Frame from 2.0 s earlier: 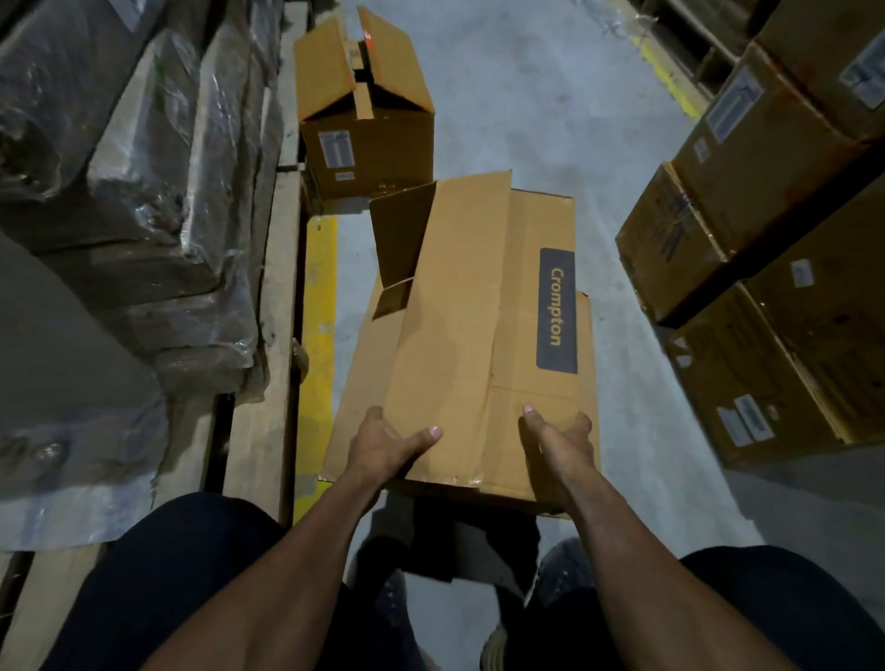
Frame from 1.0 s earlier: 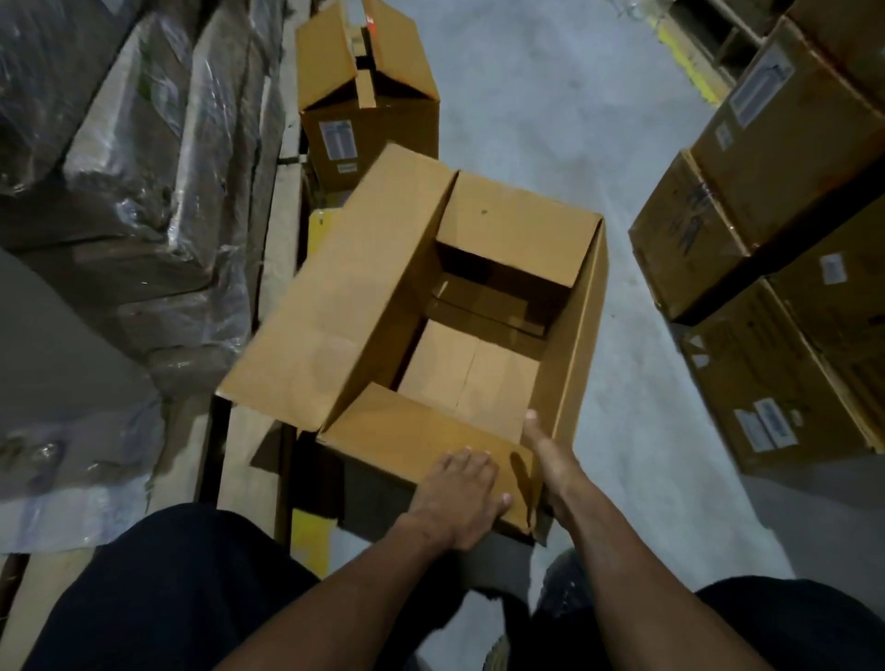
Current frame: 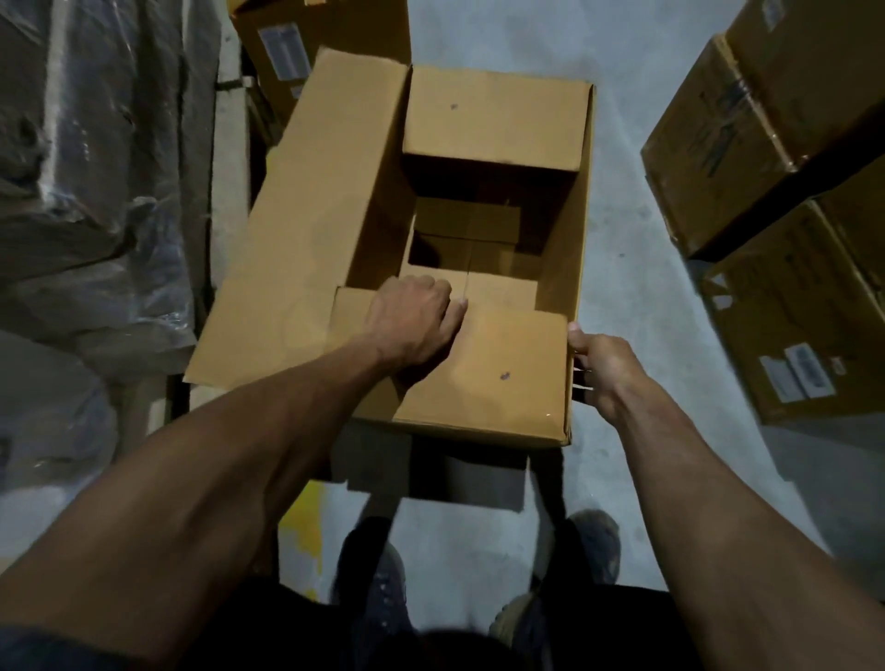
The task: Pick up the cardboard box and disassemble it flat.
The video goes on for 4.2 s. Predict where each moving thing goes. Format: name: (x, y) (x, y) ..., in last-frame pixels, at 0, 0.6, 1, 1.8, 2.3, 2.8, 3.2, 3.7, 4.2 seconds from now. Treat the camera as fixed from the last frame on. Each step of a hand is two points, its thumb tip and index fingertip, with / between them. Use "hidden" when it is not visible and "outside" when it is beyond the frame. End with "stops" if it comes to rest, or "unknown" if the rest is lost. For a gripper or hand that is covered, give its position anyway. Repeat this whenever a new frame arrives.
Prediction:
Crompton ceiling fan cardboard box: (449, 263) (444, 299) (443, 328) (451, 363) (456, 327) (462, 282) (462, 295) (461, 329) (455, 349)
left hand: (466, 294)/(438, 311) (446, 488)/(434, 456) (438, 516)/(443, 504) (455, 233)/(454, 258) (462, 182)/(454, 183) (508, 137)/(487, 100) (500, 148)/(485, 140) (390, 243)/(353, 186) (354, 361)/(353, 339)
right hand: (569, 330)/(555, 347) (561, 403)/(554, 400) (571, 464)/(574, 463) (552, 282)/(571, 281) (569, 266)/(573, 259) (573, 265)/(582, 254) (573, 264)/(583, 253) (572, 261)/(586, 252) (560, 380)/(577, 367)

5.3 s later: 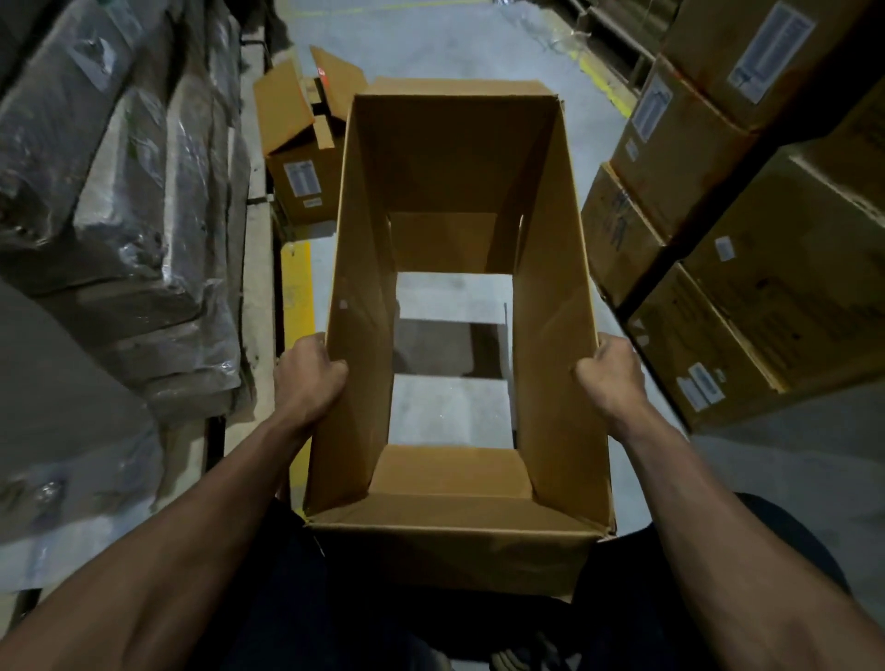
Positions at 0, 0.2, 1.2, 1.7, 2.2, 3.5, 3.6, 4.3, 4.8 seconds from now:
Crompton ceiling fan cardboard box: (456, 339) (477, 319) (529, 258) (482, 246) (512, 188) (524, 317) (525, 321) (496, 321) (493, 264)
left hand: (336, 361)/(336, 354) (353, 355)/(354, 340) (490, 426)/(439, 334) (438, 315)/(428, 310) (476, 200)/(469, 200) (366, 405)/(425, 449) (338, 399)/(397, 427) (328, 284)/(337, 319) (359, 281)/(350, 275)
right hand: (577, 353)/(571, 343) (594, 344)/(590, 334) (567, 196)/(582, 186) (534, 209)/(562, 191) (616, 357)/(592, 377) (592, 377)/(605, 371) (594, 384)/(607, 376) (585, 404)/(598, 390) (584, 353)/(595, 337)

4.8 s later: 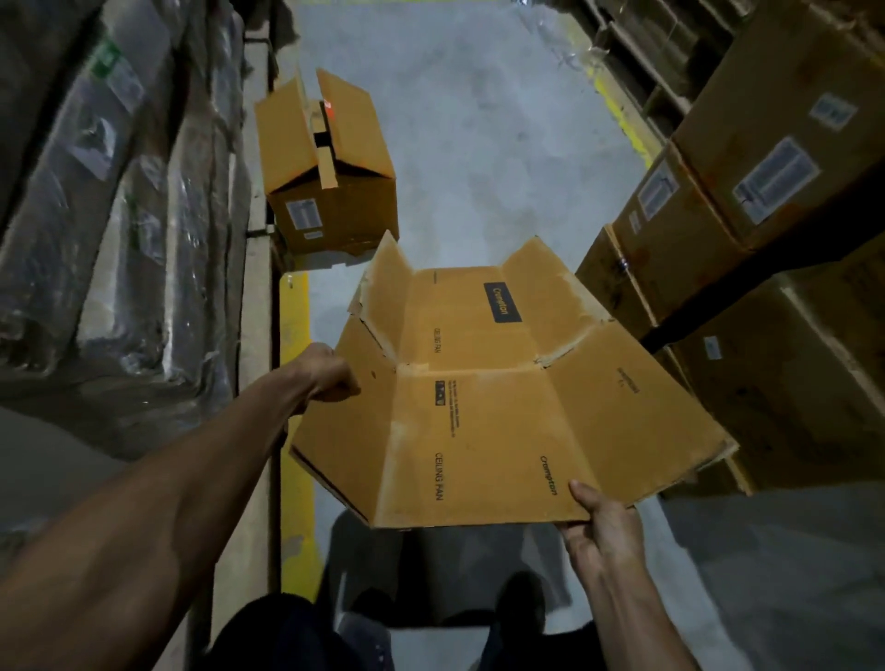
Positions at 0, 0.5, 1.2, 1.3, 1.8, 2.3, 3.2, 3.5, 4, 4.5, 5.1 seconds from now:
Crompton ceiling fan cardboard box: (484, 385) (585, 196) hidden hidden hidden hidden outside outside outside outside hidden
left hand: (352, 391)/(343, 388) (256, 174)/(275, 149) unknown
right hand: (566, 488)/(578, 467) (778, 469)/(750, 444) unknown

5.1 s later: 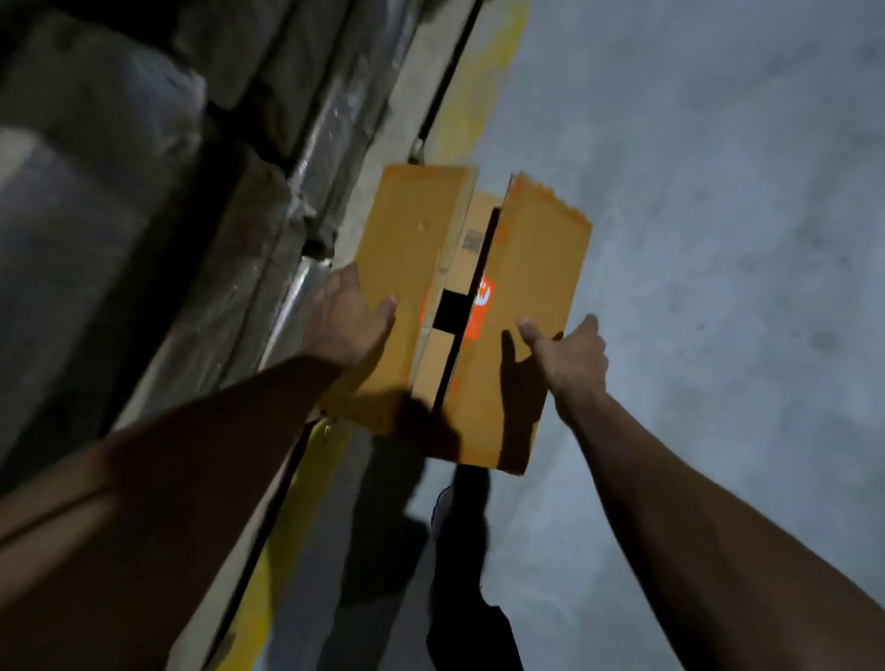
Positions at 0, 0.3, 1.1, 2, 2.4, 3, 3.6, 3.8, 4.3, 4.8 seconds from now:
small cardboard box with orange tape: (456, 315) (454, 320) (446, 451) outside outside outside outside outside outside outside
left hand: (392, 296)/(357, 274) (400, 310)/(338, 293) (373, 440)/(321, 371) outside outside outside outside outside outside outside
right hand: (520, 315)/(586, 322) (501, 335)/(550, 347) (511, 496)/(549, 482) outside outside outside outside outside outside outside

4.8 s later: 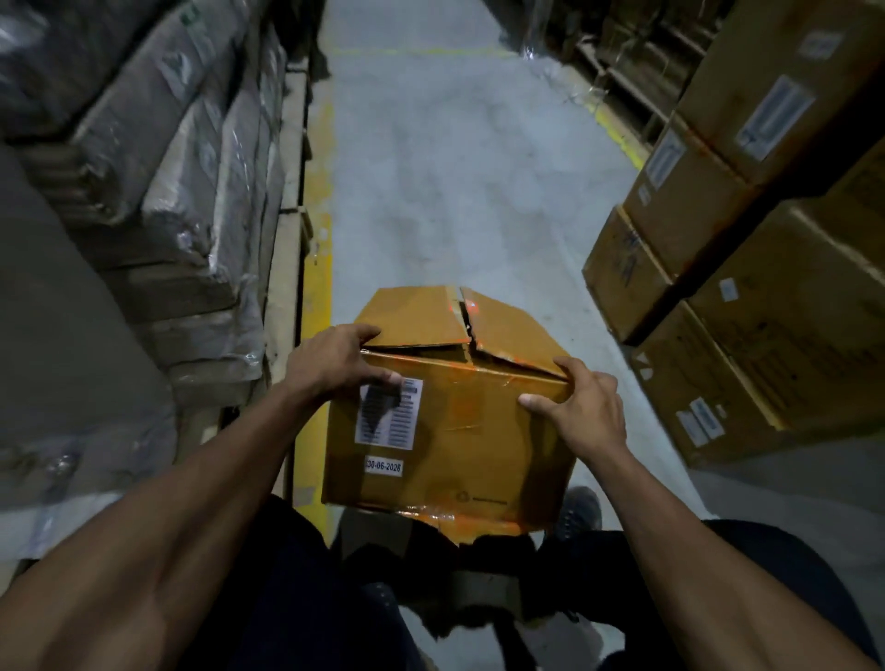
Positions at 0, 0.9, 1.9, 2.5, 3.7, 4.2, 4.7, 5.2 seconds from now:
small cardboard box with orange tape: (454, 408) (439, 340) (447, 344) (451, 413) (455, 423) (463, 400) (469, 396) (449, 397)
left hand: (408, 379)/(376, 327) (368, 281)/(349, 262) (376, 376)/(353, 312) (385, 287)/(331, 254) (400, 415)/(341, 408) (414, 402)/(378, 370) (472, 399)/(444, 391) (366, 407)/(359, 382)
right hand: (518, 389)/(558, 357) (501, 338)/(528, 303) (528, 408)/(533, 341) (547, 325)/(612, 276) (518, 422)/(561, 419) (516, 406)/(554, 388) stops

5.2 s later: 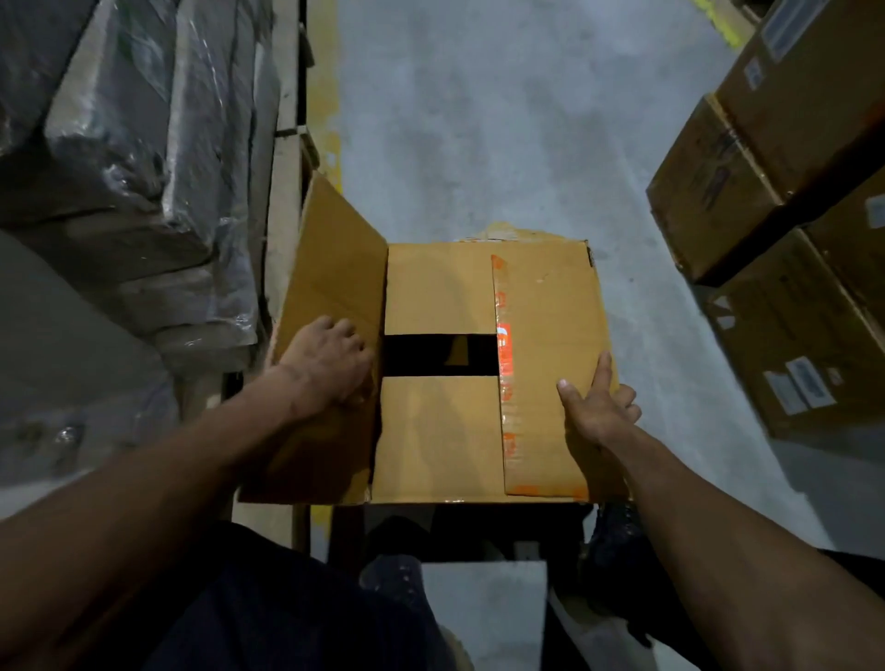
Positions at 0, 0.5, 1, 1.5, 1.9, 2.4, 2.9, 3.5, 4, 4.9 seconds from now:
small cardboard box with orange tape: (477, 371) (491, 369) (482, 372) (479, 373) (493, 372) (495, 373) (482, 351) (475, 356) (469, 334) (467, 327)
left hand: (373, 388)/(366, 355) (406, 358)/(365, 338) (380, 362)/(374, 375) (380, 358)/(368, 376) (380, 360)/(360, 371) (381, 355)/(362, 367) (409, 334)/(391, 317) (488, 371)/(449, 392) (503, 412)/(486, 425) (477, 447)/(473, 442)
right hand: (564, 378)/(613, 354) (577, 376)/(620, 353) (492, 385)/(486, 348) (488, 391)/(528, 393) (616, 356)/(648, 356) (595, 346)/(613, 369) (589, 357)/(597, 371) (612, 410)/(606, 430) (595, 389)/(602, 399) (591, 386)/(600, 388)

